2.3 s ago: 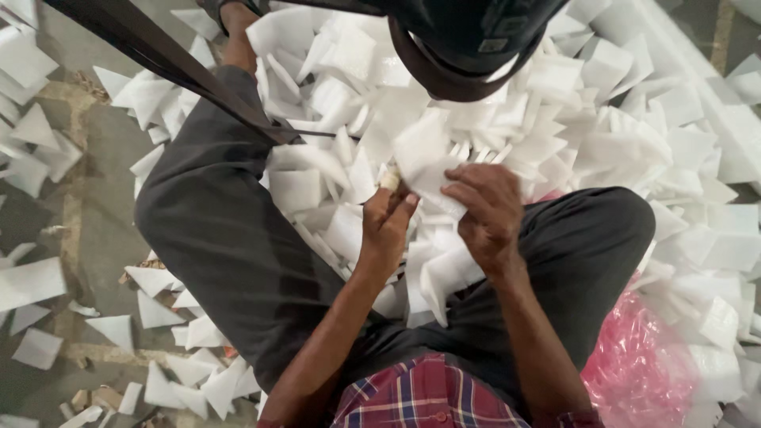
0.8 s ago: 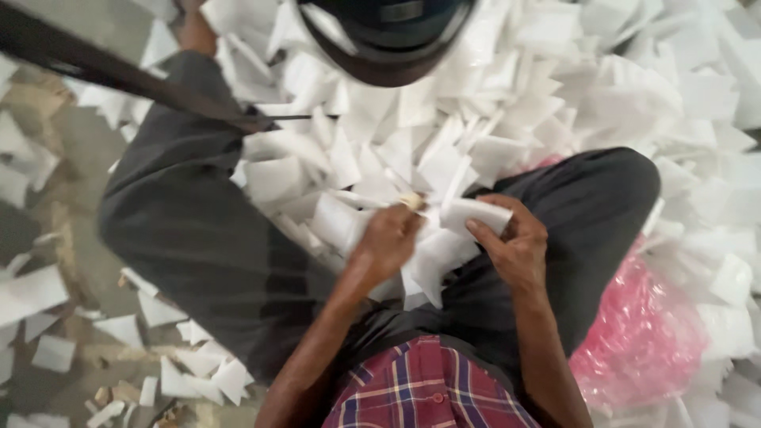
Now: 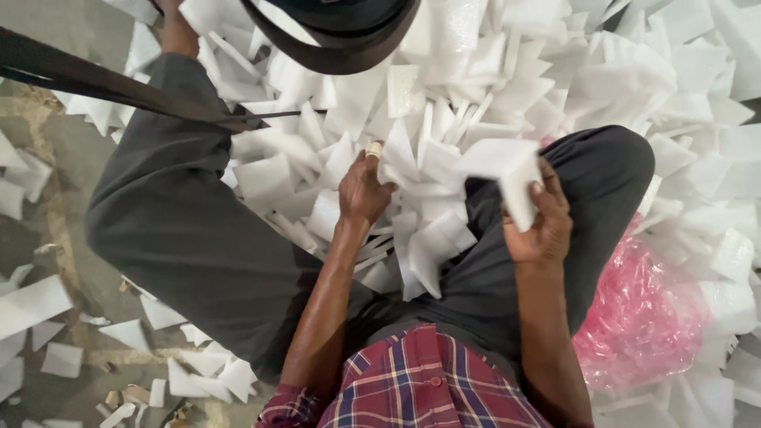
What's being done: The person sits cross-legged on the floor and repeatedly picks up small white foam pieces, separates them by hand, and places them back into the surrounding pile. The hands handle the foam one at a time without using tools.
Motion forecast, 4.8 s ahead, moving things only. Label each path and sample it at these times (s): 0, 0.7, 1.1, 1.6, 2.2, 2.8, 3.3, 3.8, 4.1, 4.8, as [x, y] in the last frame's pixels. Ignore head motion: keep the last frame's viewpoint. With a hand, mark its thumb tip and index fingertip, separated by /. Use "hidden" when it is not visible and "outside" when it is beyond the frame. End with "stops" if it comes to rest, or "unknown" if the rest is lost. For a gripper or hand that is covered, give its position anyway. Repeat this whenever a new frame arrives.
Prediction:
white foam corner piece: [509, 174] [529, 164] [529, 174] [524, 174] [510, 174] [513, 175] [513, 174] [518, 176] [512, 172] [518, 175]
left hand: [393, 185]/[379, 151] [376, 157]/[369, 145] [359, 156]/[360, 149] [385, 139]/[386, 125] [389, 155]/[377, 174] [420, 286]/[414, 201] [425, 193]/[415, 166] [340, 171]/[327, 163] [381, 237]/[345, 173] [359, 182]/[351, 172]
right hand: [534, 187]/[540, 159] [539, 180]/[565, 127] [541, 178]/[554, 135] [541, 179]/[551, 138] [517, 176]/[548, 137] [521, 176]/[548, 136] [522, 177]/[546, 138] [527, 177]/[552, 139] [520, 172]/[543, 134] [528, 176]/[550, 139]

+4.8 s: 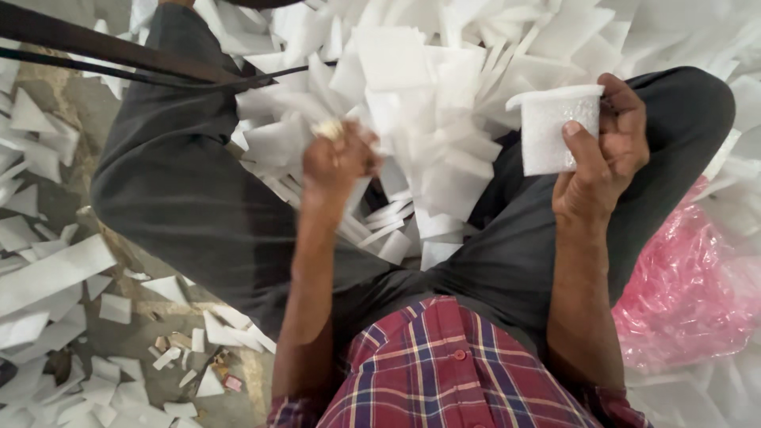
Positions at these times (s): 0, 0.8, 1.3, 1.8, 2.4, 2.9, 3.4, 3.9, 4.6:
white foam corner piece: [559, 128] [558, 139] [522, 143] [497, 144] [530, 151] [513, 167] [550, 147] [534, 150] [539, 149]
white foam triangle: hidden [387, 171] [428, 156] [440, 159] [424, 166] [443, 177] [443, 177] hidden hidden
left hand: [372, 138]/[365, 126] [382, 189]/[377, 142] [405, 154]/[405, 135] [423, 161]/[414, 144] [397, 187]/[396, 174] [386, 130]/[377, 110] [419, 153]/[402, 127] [459, 164]/[439, 149] outside
right hand: [570, 129]/[604, 82] [570, 139]/[613, 84] [530, 139]/[553, 89] [501, 144]/[523, 97] [541, 145]/[572, 99] [521, 162]/[545, 122] [566, 149]/[582, 110] [547, 148]/[566, 109] [555, 151]/[569, 102]

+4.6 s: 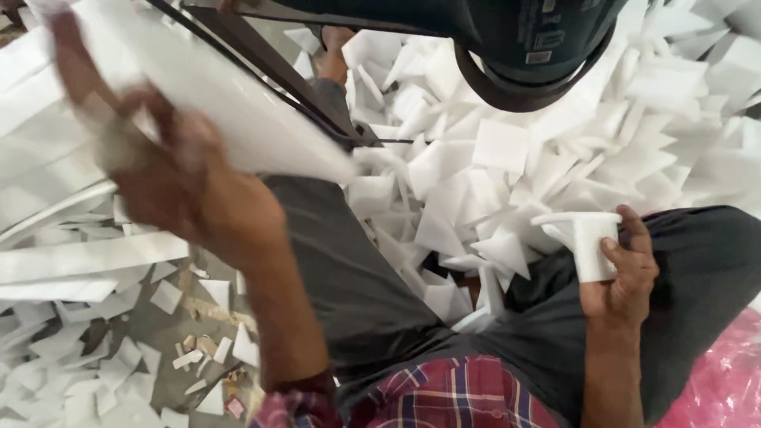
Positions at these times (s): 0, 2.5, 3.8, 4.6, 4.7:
white foam corner piece: [591, 243] [585, 243] [546, 264] [532, 271] [529, 272]
white foam square: hidden hidden [495, 248] [487, 266] [485, 267]
right hand: [607, 247]/[622, 209] [596, 241]/[613, 207] [552, 275]/[592, 244] [541, 275]/[574, 239] [539, 275]/[571, 240]

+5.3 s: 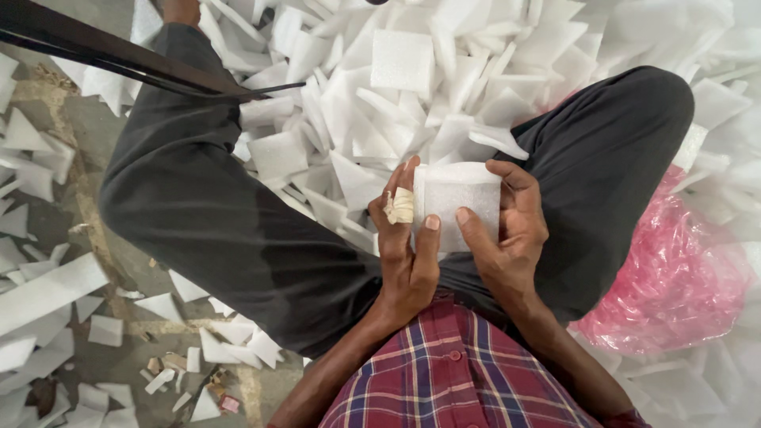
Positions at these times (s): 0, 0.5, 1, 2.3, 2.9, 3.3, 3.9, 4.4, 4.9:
white foam corner piece: [460, 206] [453, 184] [444, 131] [446, 151] [453, 175] [440, 183] [443, 194] [426, 128] [427, 152]
white foam square: [419, 204] [414, 189] [399, 136] [414, 151] [415, 192] [425, 221] [438, 236] [423, 185] [421, 203]
left hand: [433, 220]/[414, 167] [365, 208]/[399, 142] [302, 165]/[371, 78] [405, 186]/[394, 115] [412, 198]/[396, 147] [387, 184]/[383, 154] [394, 170]/[385, 142] [375, 98]/[353, 78] [382, 122]/[374, 102]
right hand: [464, 211]/[493, 164] [450, 185]/[474, 132] [440, 129]/[467, 62] [434, 160]/[453, 110] [461, 183]/[483, 119] [451, 173]/[458, 141] [444, 159]/[439, 142] [436, 82]/[434, 63] [422, 110]/[417, 95]

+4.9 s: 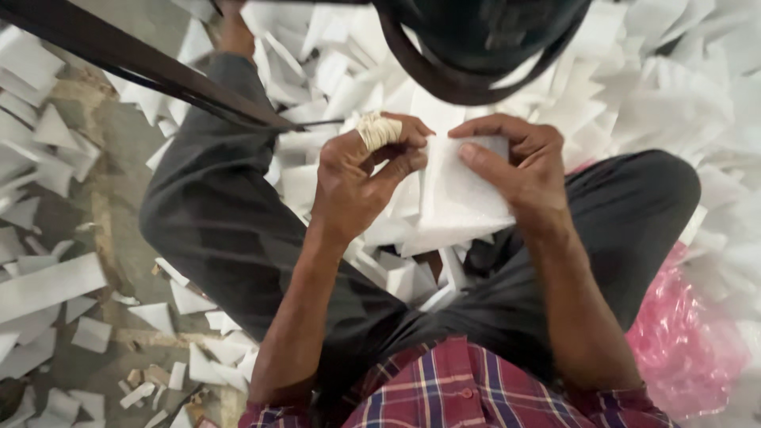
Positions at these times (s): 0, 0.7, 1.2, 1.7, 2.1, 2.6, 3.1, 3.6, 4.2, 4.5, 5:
white foam corner piece: [464, 190] [474, 249] [481, 240] [456, 202] [465, 221] [476, 227] [484, 236] [487, 234] [492, 131] [482, 92] [479, 203]
white foam square: [452, 237] [465, 282] [468, 275] hidden hidden hidden hidden hidden hidden hidden hidden
left hand: [425, 157]/[423, 139] [447, 219]/[440, 209] [446, 210]/[447, 194] [403, 206]/[398, 181] [430, 227]/[417, 176] [446, 246]/[429, 185] [448, 249]/[441, 194] [417, 235]/[437, 188] [344, 138]/[425, 77] [478, 113]/[440, 53] [477, 242]/[447, 163]
right hand: [463, 151]/[459, 137] [480, 208]/[473, 204] [494, 216]/[489, 198] [473, 232]/[508, 173] [504, 252]/[505, 202] [485, 247]/[512, 185] [486, 237]/[514, 199] [492, 229]/[512, 192] [504, 113]/[519, 65] [487, 52]/outside [487, 190]/[493, 167]

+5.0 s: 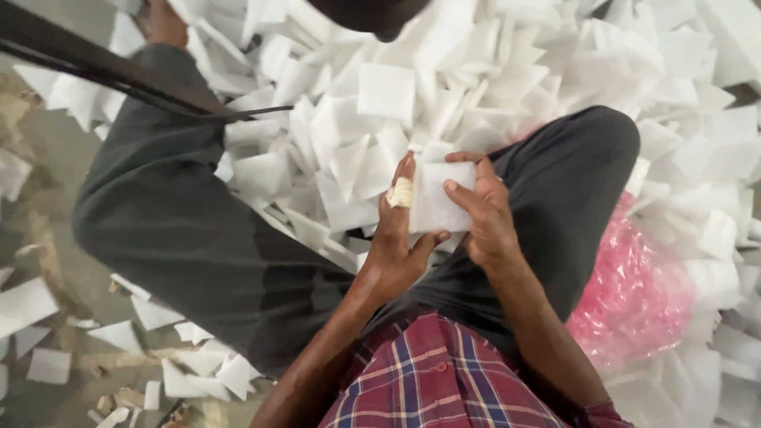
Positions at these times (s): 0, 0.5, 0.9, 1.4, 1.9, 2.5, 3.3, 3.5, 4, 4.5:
white foam corner piece: [441, 196] [445, 224] [444, 223] [432, 221] [412, 191] [371, 73] [448, 196] [453, 217] hidden hidden
left hand: [444, 235]/[405, 159] [441, 258]/[417, 190] [444, 260]/[416, 188] [437, 259]/[403, 182] [360, 191]/[367, 170] [327, 109]/[340, 91] [399, 184]/[418, 174] [411, 193]/[428, 187] [369, 161]/[370, 148] [325, 147]/[300, 139]
right hand: [448, 182]/[451, 159] [453, 206]/[453, 190] [458, 203]/[450, 190] [472, 216]/[461, 186] [445, 176]/[445, 150] [448, 44]/[442, 28] [526, 179]/[519, 170] [493, 194]/[498, 150] [596, 76]/[584, 39] [377, 153]/[378, 107]

